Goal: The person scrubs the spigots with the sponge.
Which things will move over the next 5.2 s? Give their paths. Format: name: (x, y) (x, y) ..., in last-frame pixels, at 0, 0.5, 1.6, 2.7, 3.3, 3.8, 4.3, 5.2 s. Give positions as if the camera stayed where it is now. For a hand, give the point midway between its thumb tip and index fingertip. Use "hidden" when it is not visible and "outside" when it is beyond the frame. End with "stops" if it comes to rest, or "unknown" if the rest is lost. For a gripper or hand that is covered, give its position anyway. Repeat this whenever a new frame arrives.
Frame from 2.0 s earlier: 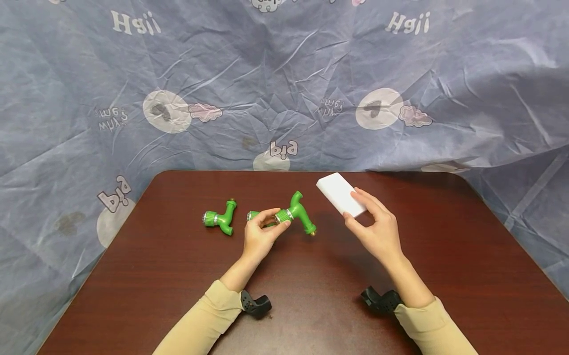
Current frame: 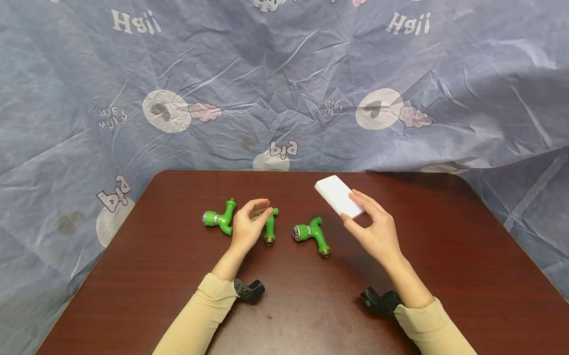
white rectangular sponge: (340, 197) (338, 198) (338, 199) (308, 219) (311, 214) (331, 202) (326, 209) (321, 211)
green spigot: (269, 221) (269, 221) (271, 215) (287, 223) (295, 221) (304, 212) (298, 207) (294, 211)
left hand: (277, 205) (256, 206) (265, 214) (295, 220) (296, 219) (293, 217) (288, 213) (292, 219)
right hand: (353, 206) (352, 206) (351, 207) (324, 230) (329, 225) (344, 212) (339, 218) (335, 221)

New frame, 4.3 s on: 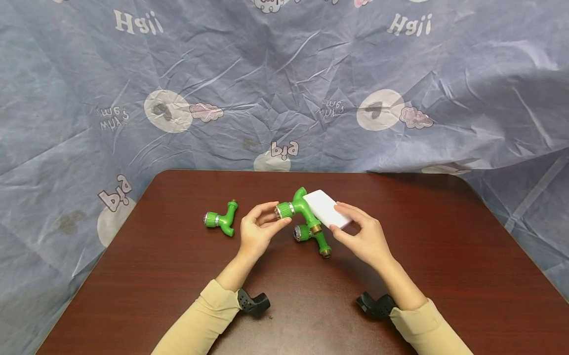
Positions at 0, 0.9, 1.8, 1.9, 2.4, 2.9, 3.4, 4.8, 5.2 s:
green spigot: (300, 207) (295, 211) (287, 204) (288, 204) (284, 200) (284, 200) (282, 199) (287, 206) (289, 212)

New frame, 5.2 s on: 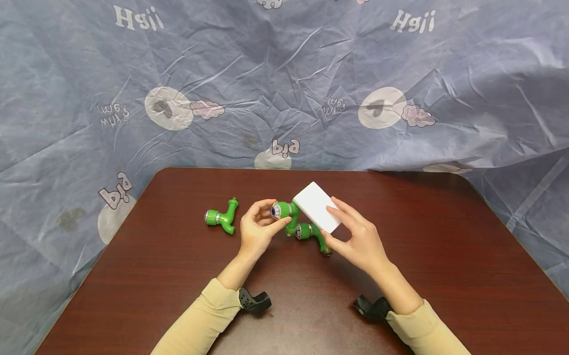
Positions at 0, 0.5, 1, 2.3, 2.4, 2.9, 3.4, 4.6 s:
white rectangular sponge: (318, 207) (319, 208) (322, 206) (317, 211) (317, 211) (314, 214) (317, 212) (313, 218)
green spigot: (290, 210) (293, 214) (294, 214) (298, 224) (298, 222) (297, 222) (299, 221) (279, 209)

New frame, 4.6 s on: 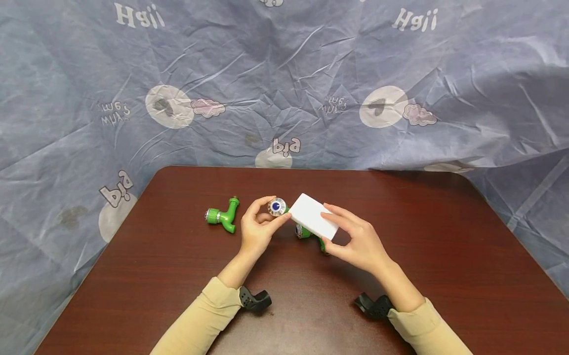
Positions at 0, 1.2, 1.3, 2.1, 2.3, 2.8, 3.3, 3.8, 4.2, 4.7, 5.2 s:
white rectangular sponge: (314, 217) (308, 218) (309, 216) (320, 206) (311, 215) (316, 212) (313, 215) (316, 212) (314, 215) (319, 212) (325, 204)
green spigot: (280, 208) (282, 215) (283, 219) (296, 217) (283, 214) (286, 215) (291, 221) (298, 225) (298, 226) (304, 226) (308, 219)
left hand: (289, 208) (297, 215) (299, 216) (298, 216) (297, 214) (298, 214) (302, 221) (300, 222) (301, 220) (299, 224) (298, 224)
right hand: (332, 227) (326, 230) (326, 228) (335, 220) (331, 226) (335, 224) (330, 227) (334, 225) (332, 228) (337, 223) (343, 217)

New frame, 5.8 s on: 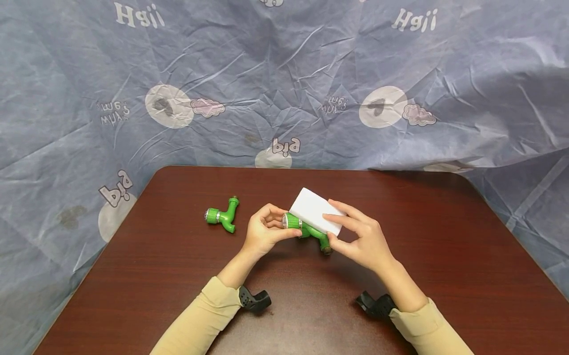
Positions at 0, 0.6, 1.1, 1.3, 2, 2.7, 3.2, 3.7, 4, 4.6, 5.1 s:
white rectangular sponge: (317, 212) (327, 203) (325, 205) (318, 214) (323, 209) (323, 208) (324, 205) (316, 212) (328, 202) (336, 197) (339, 195)
green spigot: (303, 226) (307, 219) (303, 217) (294, 218) (297, 213) (294, 212) (289, 208) (284, 207) (288, 205) (287, 202) (284, 211)
left hand: (298, 225) (297, 224) (295, 223) (296, 219) (298, 217) (298, 216) (293, 214) (290, 213) (288, 212) (285, 209) (278, 215)
right hand: (335, 226) (343, 219) (341, 221) (337, 226) (340, 223) (339, 223) (339, 221) (333, 226) (341, 219) (350, 211) (352, 209)

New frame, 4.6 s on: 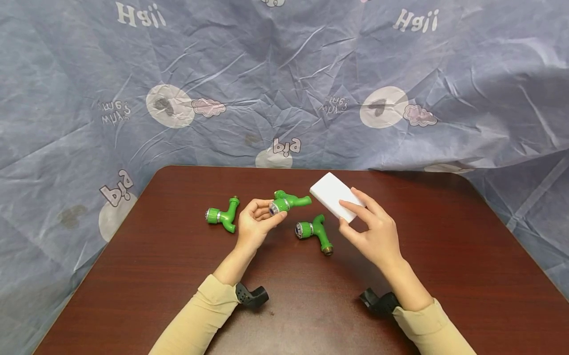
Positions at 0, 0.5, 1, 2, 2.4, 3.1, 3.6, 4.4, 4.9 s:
green spigot: (288, 202) (285, 211) (283, 222) (284, 227) stops
green spigot: (227, 217) (227, 217) (227, 217) (227, 217) (227, 217) (227, 217) (232, 216) (238, 212) (269, 201)
left hand: (286, 209) (279, 216) (276, 222) (265, 210) (242, 199) (217, 205) (219, 213) (226, 209) (254, 203)

